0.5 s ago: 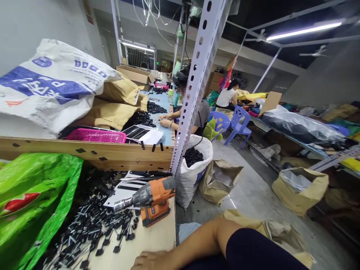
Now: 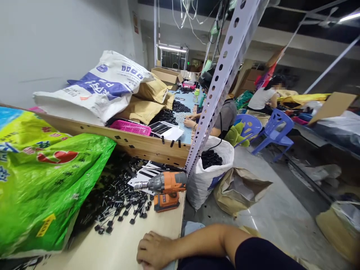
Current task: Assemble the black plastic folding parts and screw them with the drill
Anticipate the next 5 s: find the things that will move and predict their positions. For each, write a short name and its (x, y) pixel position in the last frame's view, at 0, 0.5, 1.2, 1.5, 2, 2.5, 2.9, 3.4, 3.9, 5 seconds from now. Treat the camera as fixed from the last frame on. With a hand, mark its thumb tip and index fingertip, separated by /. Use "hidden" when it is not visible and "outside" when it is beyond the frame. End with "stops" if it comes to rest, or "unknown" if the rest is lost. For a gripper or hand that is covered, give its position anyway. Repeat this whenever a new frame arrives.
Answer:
lime green printed sack: hidden (11, 185) outside outside outside outside outside stops
right hand: (141, 268)/(140, 261) (142, 265)/(141, 257) (142, 249)/(139, 253) (144, 249)/(139, 254) (144, 250)/(139, 254) (144, 249)/(139, 254) (141, 249)/(139, 254) (139, 248)/(136, 253) (139, 248)/(136, 253) (140, 252)/(138, 254)

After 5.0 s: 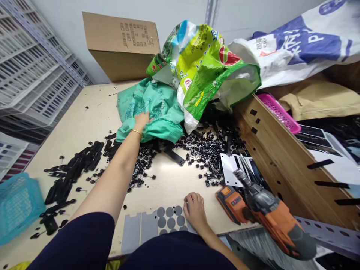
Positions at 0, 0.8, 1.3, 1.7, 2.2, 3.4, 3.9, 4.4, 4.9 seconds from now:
lime green printed sack: (204, 71) (204, 71) (204, 71) (204, 71) (195, 73) (191, 76) (186, 79) (188, 78) (190, 81)
teal green woven sack: (151, 111) (148, 110) (145, 109) (140, 111) (134, 113) stops
right hand: (187, 203)/(185, 203) (187, 204)/(185, 202) (186, 203)/(185, 202) (186, 203)/(185, 202) (204, 194)/(201, 191) (197, 113)/(201, 116) (197, 140)/(200, 126) unknown

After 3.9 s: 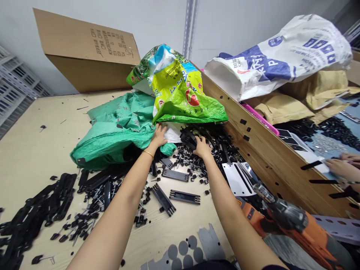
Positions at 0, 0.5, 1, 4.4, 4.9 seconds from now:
left hand: (166, 140)/(167, 126) (167, 141)/(167, 128) (167, 141)/(168, 127) (197, 133)/(200, 134) (211, 130)/(215, 127)

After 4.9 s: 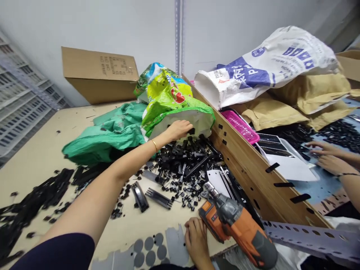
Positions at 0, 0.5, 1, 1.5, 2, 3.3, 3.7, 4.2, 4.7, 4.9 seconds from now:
black plastic channel piece: (159, 199) (168, 195) (160, 182) (156, 222) (156, 224) (156, 219) (162, 218) (165, 223) (158, 222) (156, 223)
small black plastic lever: hidden hidden hidden hidden (11, 223) (127, 234) (134, 219) (140, 221) (144, 222) (148, 222)
left hand: (186, 132)/(190, 130) (167, 193)/(169, 190) (74, 229)/(76, 216) (23, 210)/(13, 208) (35, 215)/(27, 209) (121, 215)/(126, 210) (123, 227)/(134, 218) (138, 226)/(139, 220) (147, 222)/(147, 215) (150, 222)/(151, 214)
right hand: (191, 229)/(186, 228) (182, 222)/(180, 220) (152, 196)/(156, 186) (147, 236)/(150, 219) (147, 235)/(150, 219) (151, 219)/(152, 215) (158, 217)/(159, 213) (172, 212)/(175, 213) (159, 226)/(160, 215) (156, 226)/(156, 213)

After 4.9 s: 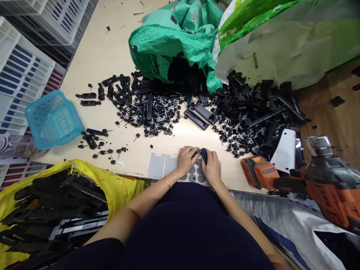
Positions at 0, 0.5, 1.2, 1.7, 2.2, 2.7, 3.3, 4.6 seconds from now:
black plastic channel piece: (204, 156) (205, 157) (205, 156) (206, 156) (206, 153) (206, 156) (207, 160) (216, 153)
small black plastic lever: (196, 152) (198, 152) (200, 152) (202, 151) (200, 149) (196, 152) (196, 156) (202, 156)
left hand: (198, 153)/(199, 148) (197, 152)/(198, 147) (201, 152)/(203, 148) (203, 152)/(207, 148) (201, 150)/(204, 144) (198, 152)/(203, 147) (203, 159)/(205, 152) (205, 161)/(199, 145)
right hand: (203, 158)/(203, 149) (203, 159)/(202, 149) (204, 160)/(203, 148) (205, 161)/(205, 148) (204, 156)/(203, 146) (207, 159)/(202, 150) (206, 163)/(201, 151) (205, 155)/(207, 156)

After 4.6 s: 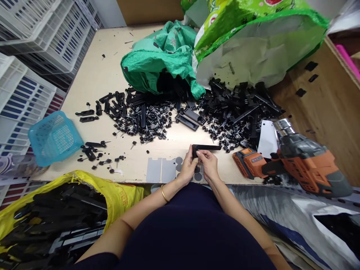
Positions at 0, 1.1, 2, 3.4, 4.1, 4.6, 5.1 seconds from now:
black plastic channel piece: (206, 148) (204, 147) (203, 148) (201, 146) (204, 155) (205, 153) (196, 159)
left hand: (198, 157)/(191, 144) (195, 158)/(188, 143) (195, 157)/(189, 144) (194, 156)/(187, 143) (195, 155)/(193, 149) (193, 150)/(193, 146) unknown
right hand: (197, 151)/(199, 152) (194, 150)/(196, 151) (193, 151)/(195, 152) (192, 149)/(195, 150) (206, 160)/(203, 154) (206, 158)/(202, 152) (195, 164)/(193, 155)

